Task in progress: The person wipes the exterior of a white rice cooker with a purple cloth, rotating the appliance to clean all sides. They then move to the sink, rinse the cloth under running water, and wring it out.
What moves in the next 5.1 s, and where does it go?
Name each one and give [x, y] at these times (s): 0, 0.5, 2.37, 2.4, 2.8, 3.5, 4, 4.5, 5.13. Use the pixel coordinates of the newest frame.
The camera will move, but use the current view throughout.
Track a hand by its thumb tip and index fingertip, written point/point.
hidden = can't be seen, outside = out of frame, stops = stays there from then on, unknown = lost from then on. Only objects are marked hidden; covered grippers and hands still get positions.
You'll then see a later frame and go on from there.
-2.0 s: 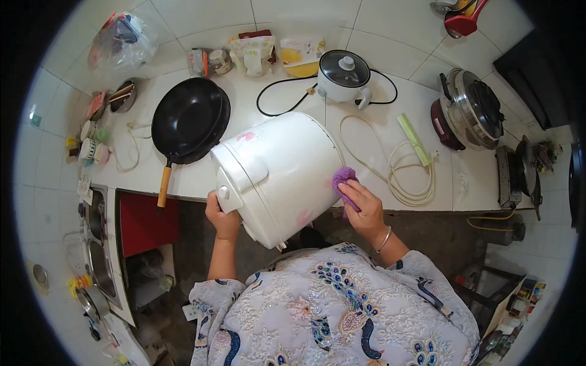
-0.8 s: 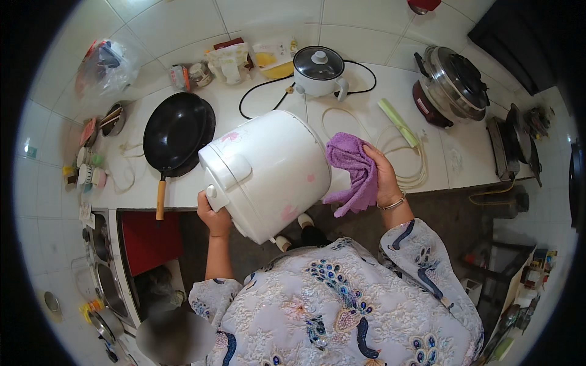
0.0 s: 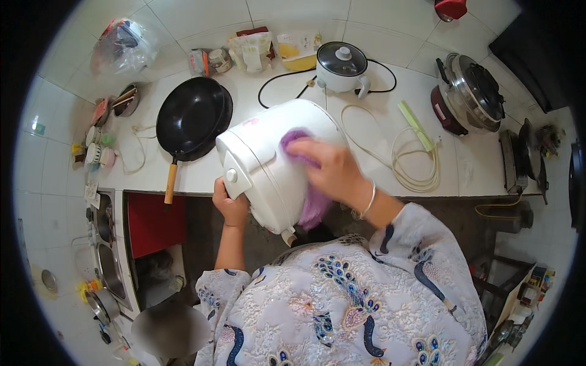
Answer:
white rice cooker: [275, 167] [281, 162] [274, 159] [275, 159] [281, 165] [291, 166] [272, 167] [261, 169] [259, 152]
purple cloth: [306, 174] [329, 134] [322, 147] [329, 143] [310, 141] [278, 145] [320, 154] [312, 171] [304, 153]
left hand: [238, 177]/[234, 179] [238, 174]/[233, 174] [243, 182]/[234, 184] [245, 182]/[235, 183] [260, 184]/[247, 186] [262, 188]/[248, 188] [233, 182]/[223, 173] [216, 179]/[215, 168] [206, 149]/[201, 145]
right hand: [311, 155]/[298, 141] [324, 132]/[314, 119] [318, 131]/[307, 117] [325, 124]/[315, 111] [290, 130]/[279, 121] [300, 166]/[276, 156] [331, 173]/[315, 157] [318, 194]/[308, 178] [310, 175]/[306, 154]

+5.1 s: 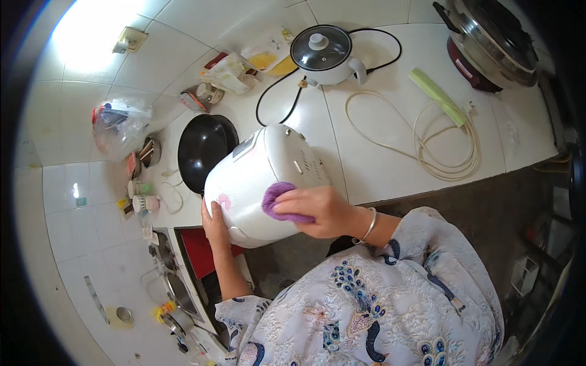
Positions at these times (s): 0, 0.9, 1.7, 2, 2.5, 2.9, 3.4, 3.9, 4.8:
white rice cooker: [264, 183] [265, 185] [263, 182] [266, 181] [253, 180] [250, 181] [251, 177] [251, 180] [255, 182]
purple cloth: [280, 200] [306, 128] [274, 160] [230, 139] [245, 139] [253, 138] [267, 129] [277, 158] [286, 166]
left hand: [211, 202]/[209, 194] [220, 199]/[200, 188] [244, 186]/[230, 169] [243, 189]/[225, 176] [234, 188]/[218, 174] [235, 191]/[217, 178] [231, 190]/[215, 177] [229, 193]/[213, 179] [230, 183]/[212, 173]
right hand: [295, 218]/[279, 204] [302, 114]/[293, 113] [280, 176]/[268, 165] [236, 154]/[227, 141] [256, 144]/[249, 134] [264, 147]/[253, 135] [269, 135]/[261, 129] [275, 151]/[277, 158] [290, 167]/[286, 164]

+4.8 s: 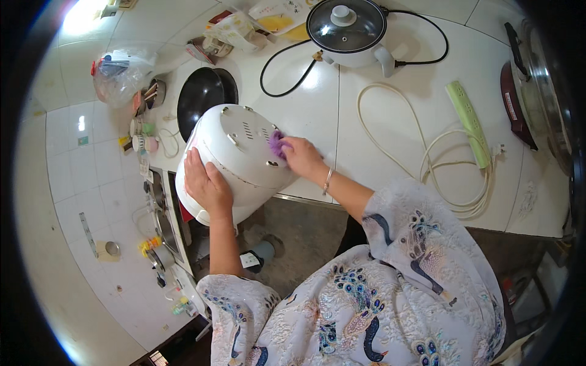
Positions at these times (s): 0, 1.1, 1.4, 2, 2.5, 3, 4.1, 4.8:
white rice cooker: [236, 163] [228, 163] [229, 163] [229, 157] [231, 159] [231, 157] [222, 155] [224, 155]
purple cloth: [277, 145] [271, 150] [283, 165] [289, 156] [288, 176] [291, 170] [245, 146] [246, 127]
left hand: [209, 162]/[194, 147] [205, 158]/[193, 141] [205, 161]/[192, 144] [197, 143]/[191, 126] [200, 144]/[193, 126] [201, 149]/[191, 130] [208, 157]/[193, 136] [208, 161]/[194, 138]
right hand: [280, 148]/[278, 142] [281, 173]/[268, 155] [286, 184]/[279, 172] [294, 161]/[295, 149] [293, 171]/[294, 158] [285, 174]/[285, 164] [255, 155]/[254, 144] [244, 123]/[233, 108]

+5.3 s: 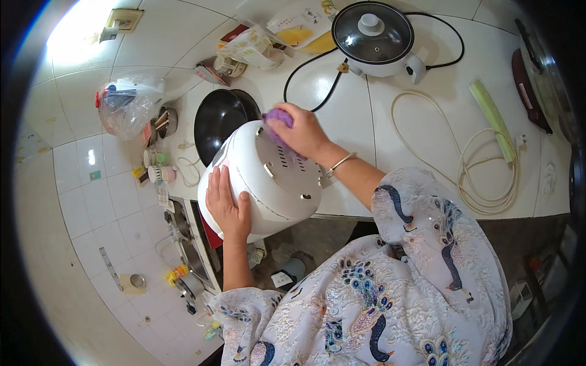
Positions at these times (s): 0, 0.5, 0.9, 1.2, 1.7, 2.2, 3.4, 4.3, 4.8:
white rice cooker: [260, 180] [261, 182] [264, 180] [264, 181] [260, 181] [258, 179] [256, 162] [259, 181] [260, 182]
purple cloth: [277, 124] [264, 133] [286, 113] [311, 145] [303, 139] [322, 125] [390, 150] [300, 155] [263, 221]
left hand: [246, 191]/[224, 168] [245, 187]/[226, 164] [245, 188]/[224, 165] [243, 187]/[223, 166] [201, 214]/[211, 203] [203, 213]/[217, 203] [205, 193]/[216, 182] [213, 217]/[224, 206] [218, 214]/[226, 203]
right hand: [269, 128]/[269, 116] [267, 131]/[268, 121] [289, 125]/[286, 115] [309, 135]/[313, 136] [306, 135]/[300, 127] [334, 143]/[320, 133] [385, 163]/[386, 154] [308, 159]/[299, 146] [280, 229]/[269, 233]

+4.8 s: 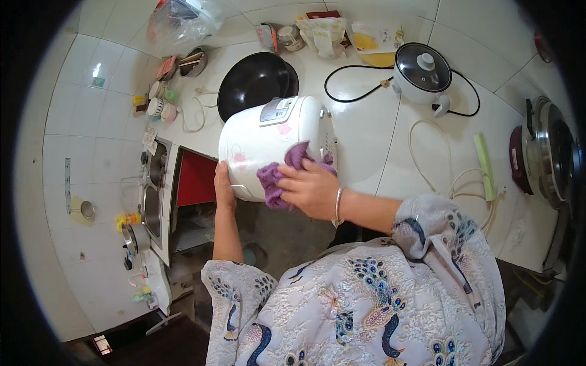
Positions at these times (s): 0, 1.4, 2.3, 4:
purple cloth: [284, 176] [311, 101] [314, 100] [328, 98]
left hand: [221, 161]/[231, 155] [230, 152]/[241, 147] [231, 153]/[241, 148] [234, 137]/[243, 133]
right hand: [297, 190]/[285, 189] [298, 107]/[313, 80] [307, 94]/[310, 80] [314, 86]/[315, 94]

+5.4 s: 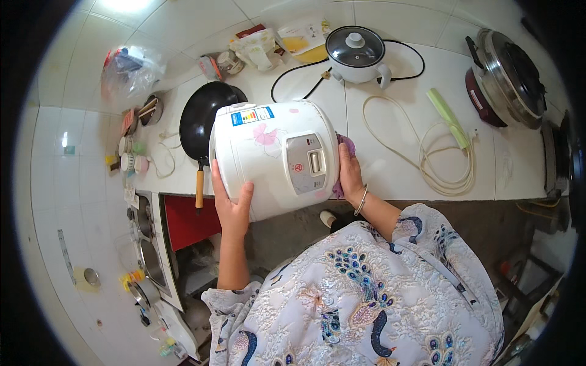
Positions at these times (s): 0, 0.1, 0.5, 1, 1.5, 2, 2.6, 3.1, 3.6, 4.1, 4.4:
white rice cooker: [276, 158] [270, 160] [253, 168] [251, 163] [249, 165] [249, 167] [249, 166] [252, 165] [251, 167] [247, 168] [251, 164]
purple cloth: [345, 156] [339, 154] [318, 154] [292, 103] [263, 109] [262, 110] [263, 108] [265, 104] [263, 106] [261, 110] [276, 99]
clear plastic film: hidden hidden hidden hidden [258, 172] [261, 172] [265, 190] [273, 207] [288, 218] [263, 223] [241, 212]
left hand: [250, 183]/[217, 160] [244, 186]/[213, 164] [224, 194]/[206, 178] [225, 196]/[208, 177] [243, 173]/[235, 164] [241, 163]/[239, 162] [257, 202]/[255, 200] [272, 222]/[269, 221] [289, 230]/[285, 228] [253, 228]/[249, 227] [232, 225]/[231, 223]
right hand: [339, 145]/[328, 147] [332, 145]/[322, 149] [307, 144]/[312, 138] [277, 111]/[293, 105] [261, 125]/[268, 107] [261, 125]/[268, 108] [260, 122]/[270, 108] [263, 118]/[272, 102] [261, 120]/[270, 106] [259, 123]/[267, 109] [272, 107]/[278, 96]

